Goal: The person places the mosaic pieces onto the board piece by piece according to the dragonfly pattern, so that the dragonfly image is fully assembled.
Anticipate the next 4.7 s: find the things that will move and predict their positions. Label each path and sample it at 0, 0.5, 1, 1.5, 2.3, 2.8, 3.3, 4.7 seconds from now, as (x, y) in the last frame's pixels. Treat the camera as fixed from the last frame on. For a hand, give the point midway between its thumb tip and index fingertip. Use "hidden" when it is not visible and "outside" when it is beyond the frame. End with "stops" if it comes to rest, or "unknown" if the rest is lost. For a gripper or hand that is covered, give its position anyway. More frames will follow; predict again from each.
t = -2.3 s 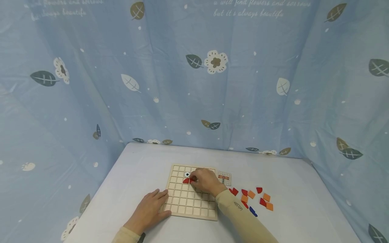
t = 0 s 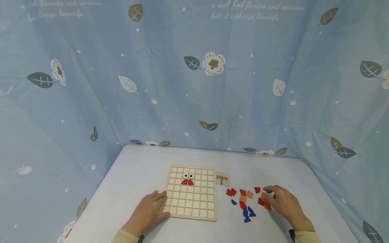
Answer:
orange square piece: (264, 196) (265, 197) (264, 195) (265, 195) (250, 181) (233, 179) (216, 181) (197, 181)
right hand: (263, 198) (263, 201) (264, 199) (264, 199) (251, 185) (233, 184) (215, 184) (195, 184)

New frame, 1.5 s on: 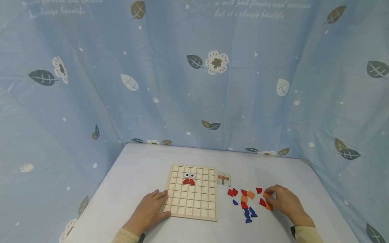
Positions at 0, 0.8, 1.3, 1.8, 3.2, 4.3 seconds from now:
orange square piece: (267, 196) (252, 182) (235, 180) (218, 182) (198, 180) (198, 182)
right hand: (266, 199) (253, 186) (234, 184) (217, 184) (196, 183) (196, 185)

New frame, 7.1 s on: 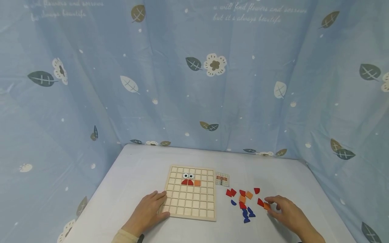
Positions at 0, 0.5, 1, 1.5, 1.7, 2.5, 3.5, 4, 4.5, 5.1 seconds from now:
orange square piece: (267, 207) (266, 207) (266, 207) (266, 207) (267, 207) (267, 207) (268, 206) (261, 198) (232, 189) (201, 187)
right hand: (266, 211) (266, 212) (268, 214) (268, 214) (268, 214) (268, 213) (269, 212) (261, 203) (231, 193) (200, 190)

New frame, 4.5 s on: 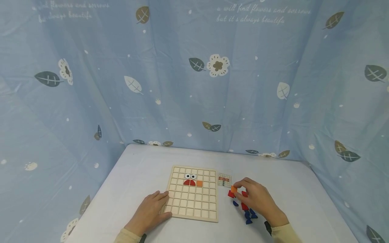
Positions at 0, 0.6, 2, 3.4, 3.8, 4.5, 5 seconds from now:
orange square piece: (234, 190) (203, 187) (199, 189) stops
right hand: (234, 194) (202, 190) (197, 193) (241, 191) (258, 194) (259, 198) (259, 198)

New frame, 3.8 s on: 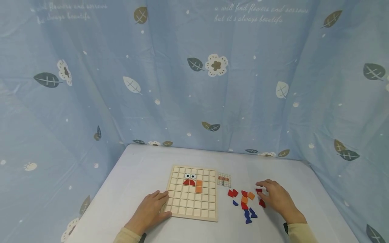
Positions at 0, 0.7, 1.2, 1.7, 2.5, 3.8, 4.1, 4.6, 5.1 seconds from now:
red quarter-circle piece: (258, 191) (259, 192) (258, 191) (257, 190) (230, 183) (194, 184) (192, 185) stops
right hand: (257, 193) (259, 197) (258, 198) (257, 195) (228, 187) (190, 191) stops

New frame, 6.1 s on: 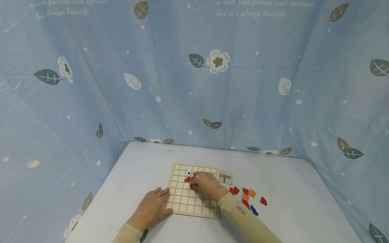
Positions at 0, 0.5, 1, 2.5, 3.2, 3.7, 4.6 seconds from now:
red quarter-circle piece: (246, 191) (246, 191) (246, 191) (246, 191) (245, 190) (242, 187) (212, 180)
right hand: (190, 188) (189, 189) (194, 183) (245, 195) (244, 196) (241, 192) (210, 183)

